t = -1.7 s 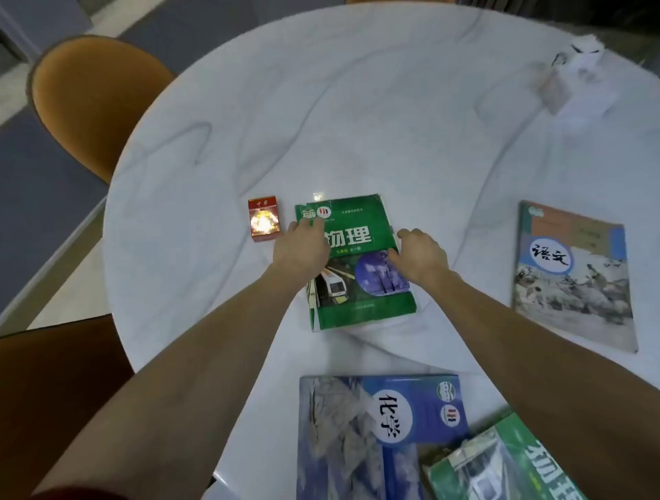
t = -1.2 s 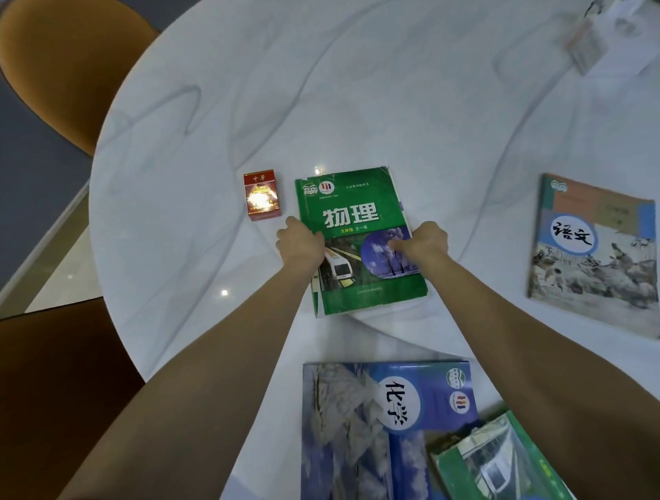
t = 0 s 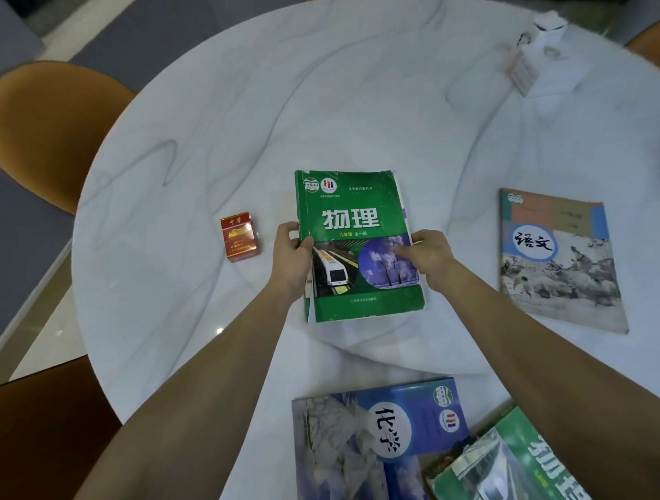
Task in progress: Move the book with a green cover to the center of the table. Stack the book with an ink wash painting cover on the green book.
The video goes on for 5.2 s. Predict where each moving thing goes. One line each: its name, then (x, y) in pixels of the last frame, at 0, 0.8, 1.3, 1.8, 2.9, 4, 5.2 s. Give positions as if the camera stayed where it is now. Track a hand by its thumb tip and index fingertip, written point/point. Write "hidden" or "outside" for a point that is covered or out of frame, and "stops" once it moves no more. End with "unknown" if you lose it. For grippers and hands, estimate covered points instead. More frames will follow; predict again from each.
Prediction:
worn dark green physics textbook: (358, 245) (428, 253) (427, 258) (425, 262) (425, 262) (425, 262) hidden
Chinese textbook with ink wash painting cover: (561, 257) (561, 257) (561, 257) (561, 257) (556, 256) (499, 228) (427, 254)
left hand: (311, 238)/(306, 227) (381, 239)/(380, 231) (379, 247)/(374, 239) (422, 237)/(416, 230) (523, 241)/(502, 233) (442, 217)/(437, 203) (375, 263)/(371, 250)
right hand: (396, 248)/(404, 247) (468, 260)/(467, 257) (478, 272)/(476, 272) (516, 263)/(515, 265) (589, 276)/(607, 282) (540, 244)/(549, 245) (480, 265)/(478, 268)

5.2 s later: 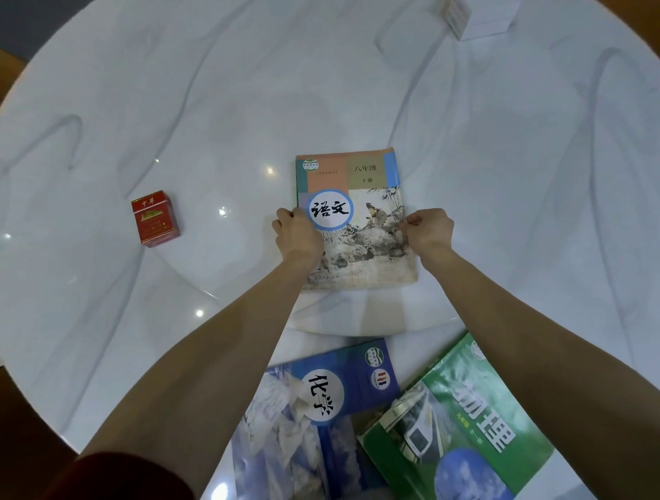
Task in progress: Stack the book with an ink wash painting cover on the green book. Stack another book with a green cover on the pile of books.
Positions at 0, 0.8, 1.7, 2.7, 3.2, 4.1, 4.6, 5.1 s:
Chinese textbook with ink wash painting cover: (354, 218) (353, 219) (352, 232) (352, 232) (352, 232) (352, 232) (352, 232) hidden
glossy light green physics textbook: (457, 431) (457, 431) (457, 431) (457, 422) (460, 420) (391, 229) (356, 208) (356, 215)
left hand: (303, 232)/(299, 219) (309, 229)/(301, 218) (461, 346)/(455, 330) (431, 401)/(442, 377) (423, 393)/(439, 358) (325, 235)/(330, 207) (304, 215)/(305, 196) (303, 216)/(308, 212)
right hand: (408, 224)/(407, 227) (411, 227)/(411, 233) (521, 393)/(524, 387) (502, 497)/(506, 499) (510, 494)/(515, 498) (454, 246)/(461, 241) (408, 208)/(412, 199) (411, 217)/(408, 210)

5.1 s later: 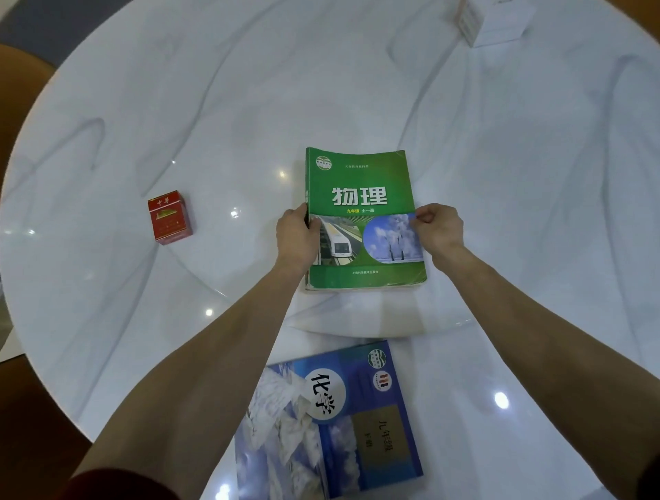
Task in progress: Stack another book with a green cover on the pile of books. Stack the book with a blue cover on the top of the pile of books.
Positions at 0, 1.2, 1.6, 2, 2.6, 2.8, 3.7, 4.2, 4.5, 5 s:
blue chemistry textbook: (327, 425) (327, 425) (327, 425) (321, 436) (321, 431) (329, 424) (373, 300) (377, 215) (368, 214) (362, 217)
left hand: (311, 218)/(315, 214) (327, 261)/(326, 255) (332, 332)/(339, 317) (319, 378)/(319, 353) (318, 374)/(335, 363) (320, 372)/(341, 350) (326, 258)/(331, 242) (325, 198)/(328, 184) (316, 201)/(317, 188) (310, 210)/(307, 212)
right hand: (417, 221)/(415, 214) (436, 276)/(436, 270) (427, 396)/(430, 388) (391, 498)/outside (329, 486)/(328, 495) (336, 480)/(338, 495) (443, 314)/(447, 316) (436, 208)/(439, 207) (418, 202)/(422, 201) (416, 212)/(415, 208)

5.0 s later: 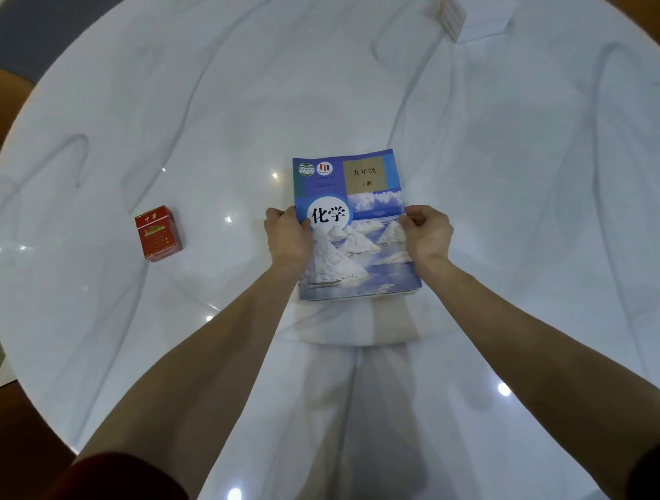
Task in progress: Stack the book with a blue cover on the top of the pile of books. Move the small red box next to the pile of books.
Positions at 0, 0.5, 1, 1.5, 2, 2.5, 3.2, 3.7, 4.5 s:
small red cigarette box: (159, 233) (159, 233) (159, 233) (159, 233) (159, 233) (158, 232) (187, 209) (320, 206) (588, 266)
left hand: (301, 219)/(298, 221) (301, 223)/(296, 222) (291, 218)/(289, 214) (228, 220)/(226, 207) (163, 243)/(145, 211) (172, 253)/(159, 217) (205, 232)/(190, 194) (344, 234)/(326, 182) (610, 297)/(583, 248)
right hand: (408, 216)/(406, 212) (413, 221)/(409, 215) (404, 211)/(406, 201) (280, 196)/(286, 190) (185, 214)/(194, 209) (162, 226)/(175, 220) (198, 204)/(202, 194) (346, 193)/(342, 183) (617, 268)/(602, 259)

